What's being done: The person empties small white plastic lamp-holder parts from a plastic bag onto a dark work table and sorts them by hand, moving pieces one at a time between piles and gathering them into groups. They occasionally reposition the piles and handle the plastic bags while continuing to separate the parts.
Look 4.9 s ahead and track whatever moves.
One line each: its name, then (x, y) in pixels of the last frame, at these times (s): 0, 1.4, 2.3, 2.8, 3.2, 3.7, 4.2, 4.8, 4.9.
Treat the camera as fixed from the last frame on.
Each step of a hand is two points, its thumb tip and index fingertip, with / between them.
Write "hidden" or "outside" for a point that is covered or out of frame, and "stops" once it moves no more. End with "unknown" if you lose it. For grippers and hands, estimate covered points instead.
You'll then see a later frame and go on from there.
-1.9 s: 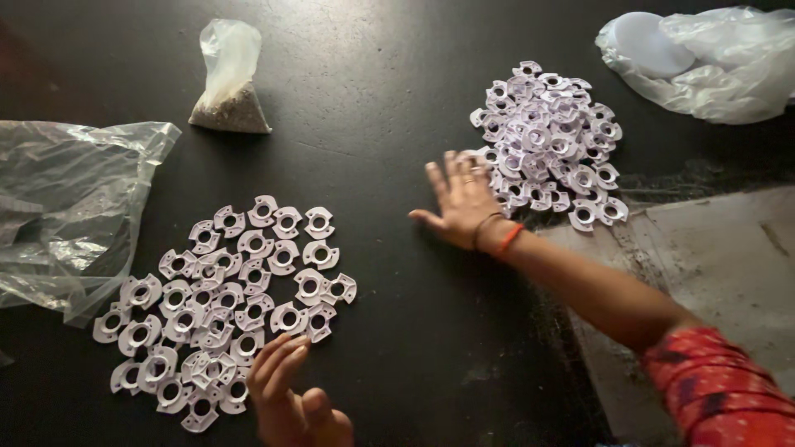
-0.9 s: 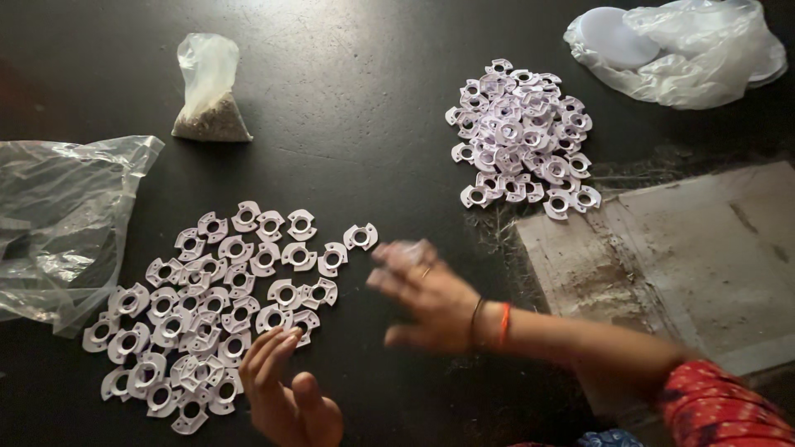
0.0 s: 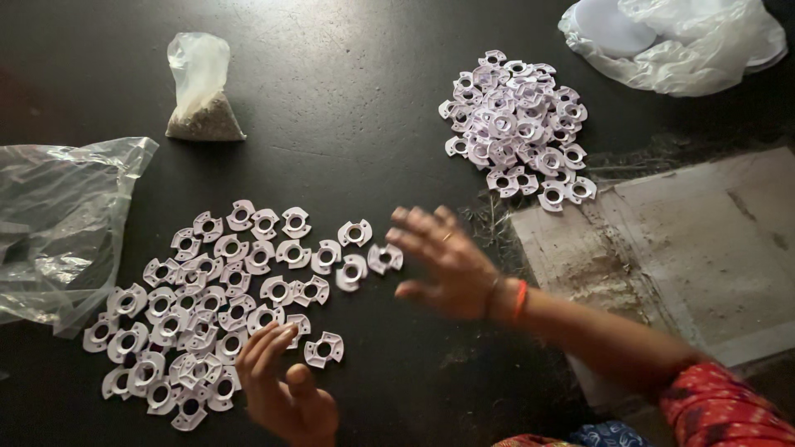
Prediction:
white plastic lamp-holder part: hidden hidden (448, 178) (448, 178) (449, 163) (324, 221) stops
white plastic lamp-holder part: hidden (449, 160) (431, 167) (431, 167) (431, 167) (431, 167) (431, 167) (349, 230) hidden
left hand: (292, 365)/(286, 332) (309, 361)/(298, 331) (302, 360)/(291, 330) (302, 357)/(293, 328) (296, 357)/(283, 326) (297, 360)/(284, 329) (293, 358)/(284, 327) (300, 348)/(289, 321) (300, 345)/(289, 318)
right hand: (408, 276)/(405, 218) (492, 186)/(479, 171) (468, 199)/(469, 166) (470, 185)/(468, 161) (444, 176)/(446, 155) (475, 205)/(453, 181) (413, 268)/(399, 259) (345, 264)/(348, 222) (315, 298)/(317, 254)

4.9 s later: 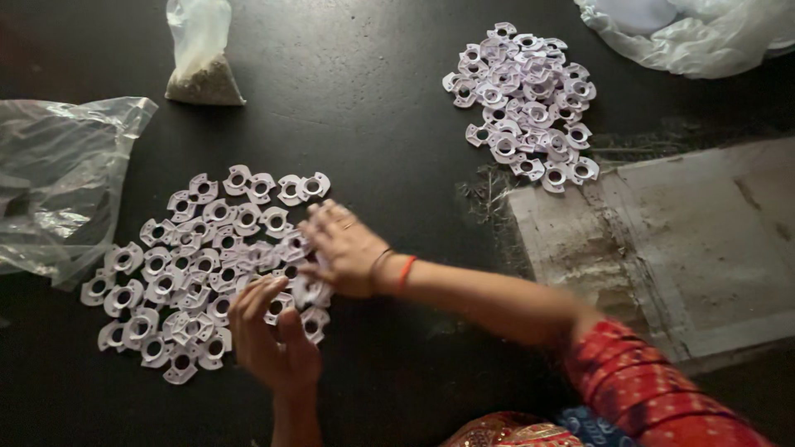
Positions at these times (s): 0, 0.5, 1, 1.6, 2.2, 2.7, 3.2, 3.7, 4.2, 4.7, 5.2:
left hand: (286, 307)/(278, 282) (371, 298)/(354, 274) (345, 285)/(322, 256) (446, 307)/(432, 266) (320, 263)/(293, 252) (323, 274)/(299, 259) (326, 277)/(303, 264) (331, 276)/(308, 261) (318, 277)/(295, 264) (321, 279)/(299, 266) (329, 283)/(307, 268)
right hand: (310, 268)/(313, 225) (473, 153)/(483, 117) (441, 280)/(426, 239) (486, 233)/(475, 210) (335, 285)/(326, 226) (401, 243)/(394, 190) (431, 231)/(441, 184) (421, 230)/(426, 178) (394, 251)/(395, 191) (419, 259)/(411, 212) (466, 242)/(482, 189)

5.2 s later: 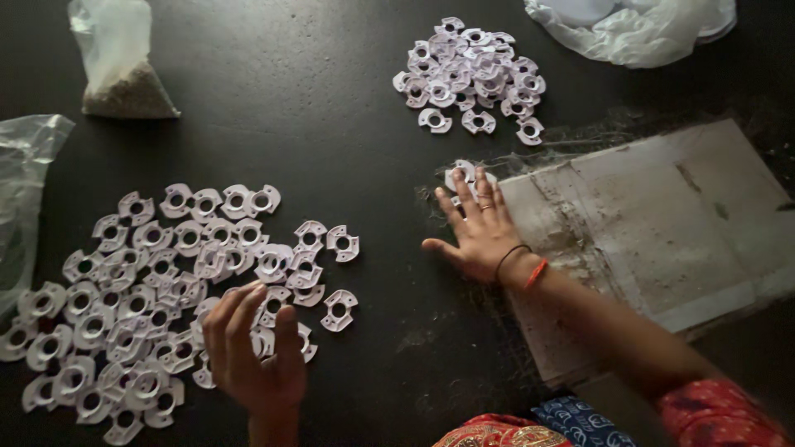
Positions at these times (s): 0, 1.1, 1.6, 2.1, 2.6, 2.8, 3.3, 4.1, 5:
right hand: (432, 243)/(444, 187) (408, 163)/(403, 128) (452, 204)/(442, 168) (403, 297)/(385, 280) (411, 276)/(391, 244) (381, 273)/(350, 256) (401, 196)/(394, 180) (406, 179)/(391, 167) (389, 165)/(384, 136)

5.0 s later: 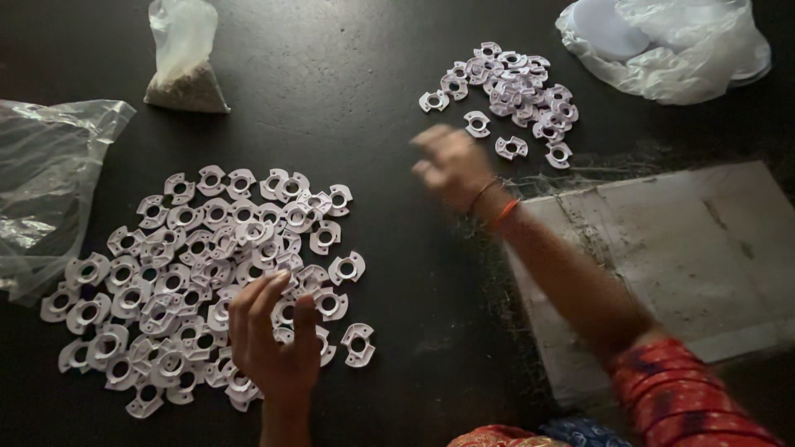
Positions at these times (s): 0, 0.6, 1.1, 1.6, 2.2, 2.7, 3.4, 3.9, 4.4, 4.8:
white plastic lamp-holder part: (434, 101) (434, 101) (423, 118) hidden hidden hidden hidden hidden hidden hidden
white plastic lamp-holder part: (511, 147) (392, 223) hidden hidden hidden hidden hidden hidden hidden hidden
left hand: (308, 291)/(284, 277) (311, 296)/(288, 281) (308, 296)/(283, 279) (317, 296)/(296, 282) (313, 290)/(292, 277) (306, 287)/(288, 275) (305, 292)/(286, 279) (316, 294)/(297, 282) (324, 284)/(305, 268) (305, 269)/(318, 261)
right hand: (416, 176)/(414, 149) (346, 285)/(332, 253) (419, 116)/(426, 89) (452, 210)/(433, 170) (417, 185)/(406, 161) (357, 205)/(340, 194) (458, 109)/(468, 76) (509, 170)/(502, 150) (431, 183)/(413, 170) (338, 236)/(321, 216)

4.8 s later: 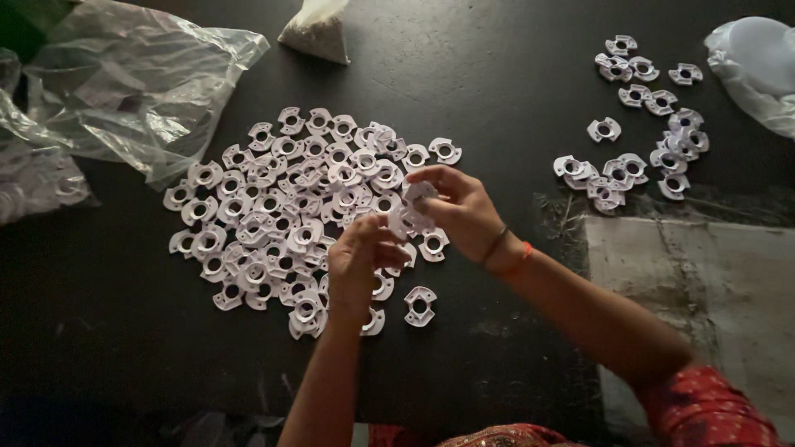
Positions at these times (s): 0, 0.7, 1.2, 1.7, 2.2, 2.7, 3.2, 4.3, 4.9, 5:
white plastic lamp-holder part: (604, 129) (604, 129) (604, 129) (604, 129) (604, 129) (604, 129) (604, 129) (604, 129) (604, 129) (588, 120)
left hand: (379, 228)/(391, 224) (377, 225)/(376, 229) (333, 218)/(313, 201) (338, 229)/(326, 214) (328, 226)/(320, 211) (354, 251)/(342, 228) (355, 245)/(344, 223) (339, 258)/(330, 240) (343, 245)/(336, 230) (343, 245)/(336, 230)
right hand: (418, 205)/(406, 183) (399, 212)/(390, 193) (371, 198)/(371, 166) (560, 194)/(550, 172) (400, 189)/(386, 157) (600, 215)/(608, 155) (565, 211)/(565, 182) (572, 196)/(592, 167) (571, 153)/(578, 130) (549, 154)/(557, 126)

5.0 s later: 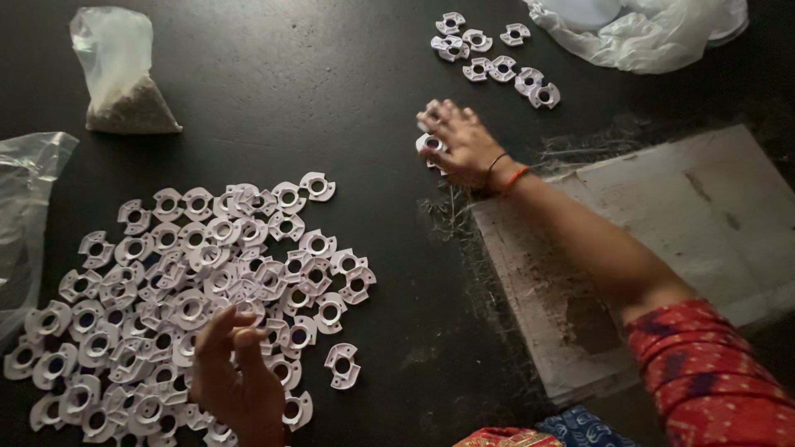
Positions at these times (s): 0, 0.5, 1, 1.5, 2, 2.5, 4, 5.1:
white plastic lamp-holder part: (432, 115) (358, 164) hidden hidden hidden hidden hidden hidden
left hand: (245, 326)/(233, 311) (240, 343)/(224, 319) (237, 353)/(232, 326) (244, 347)/(230, 324) (239, 328)/(230, 311) (237, 313)/(227, 299) (243, 325)/(232, 308) (255, 315)/(244, 298)
right hand: (431, 142)/(429, 111) (357, 213)/(355, 178) (453, 87)/(464, 60) (465, 141)/(453, 113) (483, 144)/(471, 99) (501, 133)/(497, 125) (353, 263)/(333, 229) (359, 262)/(337, 235)

